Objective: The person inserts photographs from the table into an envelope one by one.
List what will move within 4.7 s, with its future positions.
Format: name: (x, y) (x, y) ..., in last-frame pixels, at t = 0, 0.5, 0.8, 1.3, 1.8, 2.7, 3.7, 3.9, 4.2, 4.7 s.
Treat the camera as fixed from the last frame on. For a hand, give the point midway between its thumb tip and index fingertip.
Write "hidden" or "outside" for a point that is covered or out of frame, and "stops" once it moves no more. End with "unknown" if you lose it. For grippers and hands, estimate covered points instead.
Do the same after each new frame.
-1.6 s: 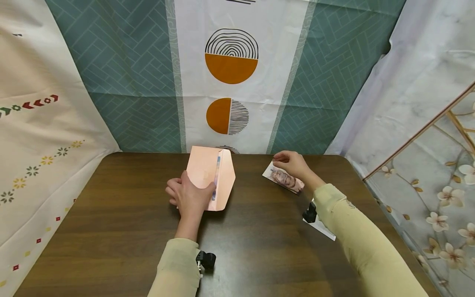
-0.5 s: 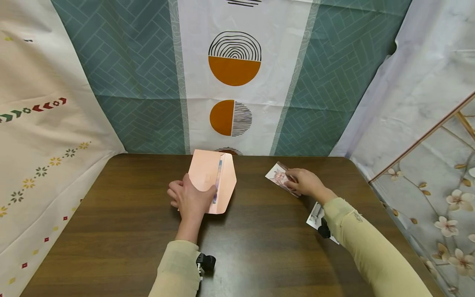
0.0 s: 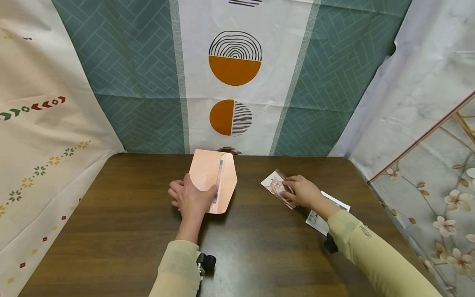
orange cat photograph: (281, 189) (280, 199) (280, 204) (281, 205) (281, 205) (279, 205) (275, 193) (271, 190) (259, 186) (243, 190)
right hand: (281, 189) (279, 200) (279, 198) (280, 182) (275, 182) (276, 187) (279, 173) (277, 170) (264, 166) (244, 169)

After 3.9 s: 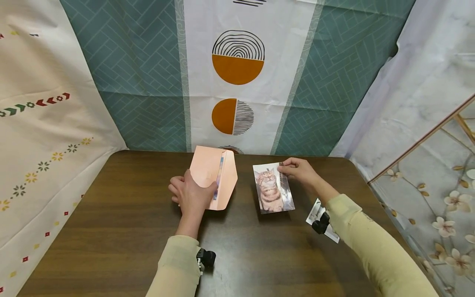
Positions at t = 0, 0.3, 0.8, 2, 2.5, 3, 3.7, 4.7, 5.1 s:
orange cat photograph: (273, 188) (261, 184) (244, 188) (235, 180) (228, 178) stops
left hand: (202, 177) (203, 176) (204, 175) (205, 176) (204, 176) (205, 177) (208, 175) stops
right hand: (278, 169) (266, 165) (246, 167) (240, 162) (233, 160) (237, 165) (235, 165) stops

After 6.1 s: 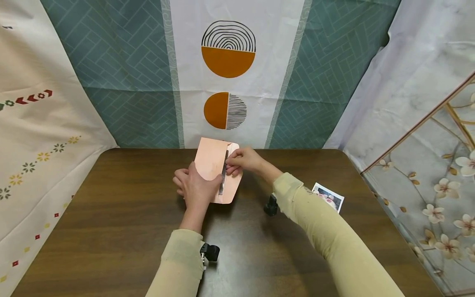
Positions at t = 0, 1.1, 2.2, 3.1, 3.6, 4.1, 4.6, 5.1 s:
white dog photograph: (327, 199) (327, 199) (327, 199) (321, 207) (319, 207) (310, 204) (304, 203) (305, 202)
left hand: (206, 169) (205, 169) (203, 172) (200, 174) stops
right hand: (224, 164) (228, 160) (294, 171) (325, 193) (326, 196) (314, 191) (304, 189) (310, 183)

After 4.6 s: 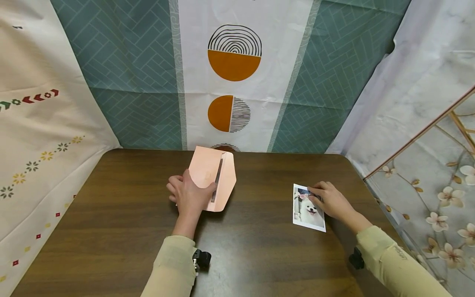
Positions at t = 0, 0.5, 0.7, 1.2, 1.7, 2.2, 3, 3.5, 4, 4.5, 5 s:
white dog photograph: (309, 208) (310, 208) (310, 208) (309, 208) (308, 208) (303, 204) (291, 193) (264, 189) (245, 193) (244, 194) (236, 185)
right hand: (307, 194) (313, 188) (314, 189) (312, 195) (312, 196) (309, 186) (297, 173) (268, 166) (246, 168) (244, 169) (239, 163)

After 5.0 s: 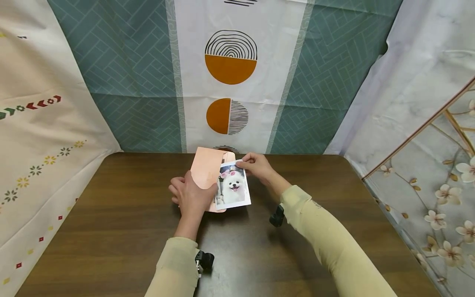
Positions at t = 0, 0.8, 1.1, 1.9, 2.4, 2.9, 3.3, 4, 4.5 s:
white dog photograph: (232, 184) (225, 180) (224, 181) (221, 179) (221, 178) (220, 178) (222, 176) (222, 177) (219, 180)
right hand: (237, 165) (229, 161) (232, 163) (225, 162) (224, 165) (222, 165) (222, 163) (222, 164) (230, 161)

